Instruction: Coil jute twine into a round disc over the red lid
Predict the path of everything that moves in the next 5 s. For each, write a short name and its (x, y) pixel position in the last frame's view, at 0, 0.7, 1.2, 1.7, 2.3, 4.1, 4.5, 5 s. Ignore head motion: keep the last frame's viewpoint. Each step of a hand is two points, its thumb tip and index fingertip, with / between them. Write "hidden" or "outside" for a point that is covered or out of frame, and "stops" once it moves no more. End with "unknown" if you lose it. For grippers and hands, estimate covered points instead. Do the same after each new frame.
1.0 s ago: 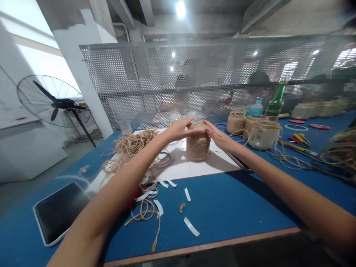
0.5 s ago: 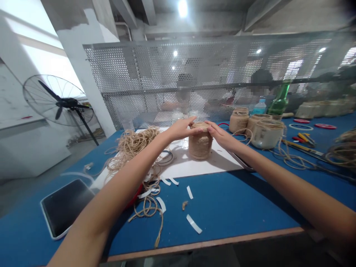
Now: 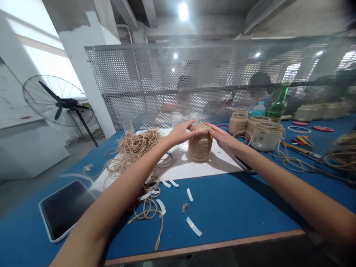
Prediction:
left hand: (202, 132)/(196, 120) (200, 124)/(198, 119) (183, 118)/(189, 123) (184, 121)/(187, 127) (185, 124)/(192, 123) (192, 129)/(195, 124) (194, 126)/(196, 124) (188, 123)/(192, 122)
right hand: (209, 128)/(204, 123) (204, 150)/(211, 124) (204, 150)/(202, 126) (212, 149)/(207, 127) (203, 124)/(196, 121) (207, 122)/(201, 116) (207, 122)/(200, 118) (206, 122)/(198, 121)

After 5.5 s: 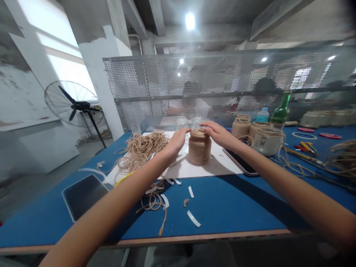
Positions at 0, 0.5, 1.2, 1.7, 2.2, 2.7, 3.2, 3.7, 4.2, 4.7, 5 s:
coiled twine disc lid: (199, 131) (198, 132) (198, 132) (198, 132) (198, 132) (198, 132) (202, 132) (204, 132) (191, 131) (183, 170) (184, 170)
thin white tape roll: (168, 155) (168, 155) (169, 158) (172, 159) (176, 161) (174, 167) (178, 174) (186, 173) (194, 184) (208, 149) (202, 154)
left hand: (188, 128)/(195, 130) (180, 130)/(185, 130) (169, 161)/(169, 161) (168, 155)/(172, 155) unknown
right hand: (205, 128)/(198, 126) (206, 129)/(199, 126) (186, 159)/(179, 155) (185, 164)/(183, 169) (188, 160)/(183, 170) (182, 171)/(184, 179) (182, 182)/(186, 190) (187, 179)/(189, 186) (200, 188)/(198, 197) (218, 151)/(216, 158) (209, 154)/(212, 164)

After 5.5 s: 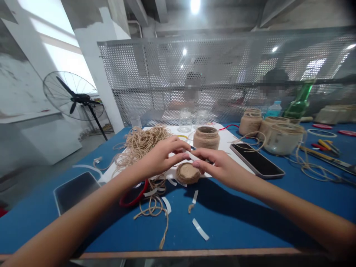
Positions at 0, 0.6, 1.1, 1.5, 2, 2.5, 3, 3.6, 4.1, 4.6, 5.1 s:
thin white tape roll: (197, 157) (198, 155) (196, 164) (203, 161) (203, 160) (200, 159) (200, 160) (200, 160) (200, 163) (198, 165) (223, 169)
short white tape strip: hidden hidden hidden hidden hidden hidden hidden hidden hidden (196, 171) (188, 161)
left hand: (190, 157)/(193, 153) (192, 170)/(193, 159) (183, 163)/(186, 155) (189, 170)/(193, 157) (186, 170)/(193, 161) (184, 161)/(187, 158) (188, 164)/(187, 162) (186, 165)/(186, 165) (186, 172)/(185, 171) (188, 178)/(188, 179) (181, 170)/(178, 170)
right hand: (195, 162)/(192, 165) (197, 175)/(200, 176) (204, 178)/(202, 184) (195, 177)/(194, 174) (197, 180)/(187, 170) (196, 178)/(185, 163) (196, 178)/(186, 164) (196, 178)/(186, 163) (199, 175)/(188, 169) (207, 170)/(194, 173) (230, 186)/(213, 174)

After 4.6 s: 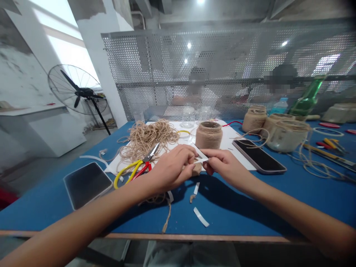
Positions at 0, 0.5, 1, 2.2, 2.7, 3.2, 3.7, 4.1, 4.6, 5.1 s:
thin white tape roll: (201, 155) (225, 160) (243, 172) stops
short white tape strip: (199, 161) (192, 150) (203, 168) (199, 157) stops
left hand: (191, 167)/(191, 168) (185, 159)/(182, 159) (192, 169)/(196, 172) (193, 163)/(190, 163) (192, 171)/(189, 172) (195, 167)/(192, 155) (195, 165)/(197, 159) stops
right hand: (210, 161)/(197, 163) (231, 177)/(215, 165) (212, 167)/(204, 158) (201, 160)/(200, 159) (204, 162)/(202, 158) (205, 160)/(203, 154) (203, 164)/(201, 156) stops

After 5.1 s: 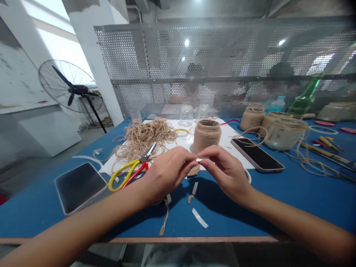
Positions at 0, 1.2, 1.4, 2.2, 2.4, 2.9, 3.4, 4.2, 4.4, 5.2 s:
short white tape strip: (199, 159) (197, 158) (196, 159) (200, 155) (201, 154) (203, 152) (209, 151) (199, 155) (200, 156) (203, 161)
left hand: (195, 166)/(197, 161) (194, 159)/(194, 158) (193, 158)/(193, 158) (194, 159)/(194, 160) (195, 159)/(194, 161) (181, 146)/(181, 148) (181, 148)/(179, 153) (180, 146)/(179, 148) (192, 161)/(193, 161) (196, 171)/(199, 166)
right hand: (203, 163)/(199, 159) (201, 157)/(198, 157) (201, 155)/(198, 157) (199, 158)/(196, 159) (200, 157)/(199, 161) (209, 150)/(209, 155) (208, 149)/(210, 154) (203, 154)/(204, 159) (198, 161)/(197, 163) (201, 163)/(199, 166)

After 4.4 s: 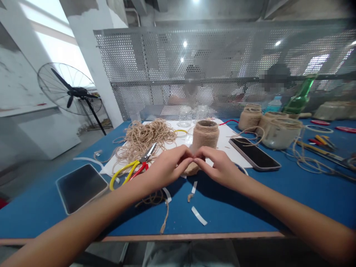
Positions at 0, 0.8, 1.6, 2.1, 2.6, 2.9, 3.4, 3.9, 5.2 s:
short white tape strip: (199, 156) (202, 160) (203, 162) (203, 162) (203, 162) (203, 162) (203, 163) (204, 164) (198, 166)
left hand: (191, 160)/(192, 160) (194, 169)/(198, 164) (195, 171)/(199, 165) (195, 171)/(201, 161) (195, 173)/(200, 165) (195, 172)/(200, 164) (195, 175)/(201, 169) (196, 174)/(202, 170) (194, 172)/(194, 170)
right hand: (197, 160)/(196, 162) (199, 162)/(198, 164) (200, 164)/(199, 168) (200, 164)/(198, 167) (199, 165)/(200, 169) (199, 165)/(199, 169) (199, 166)/(200, 169) (200, 165)/(202, 171) (199, 170)/(202, 174)

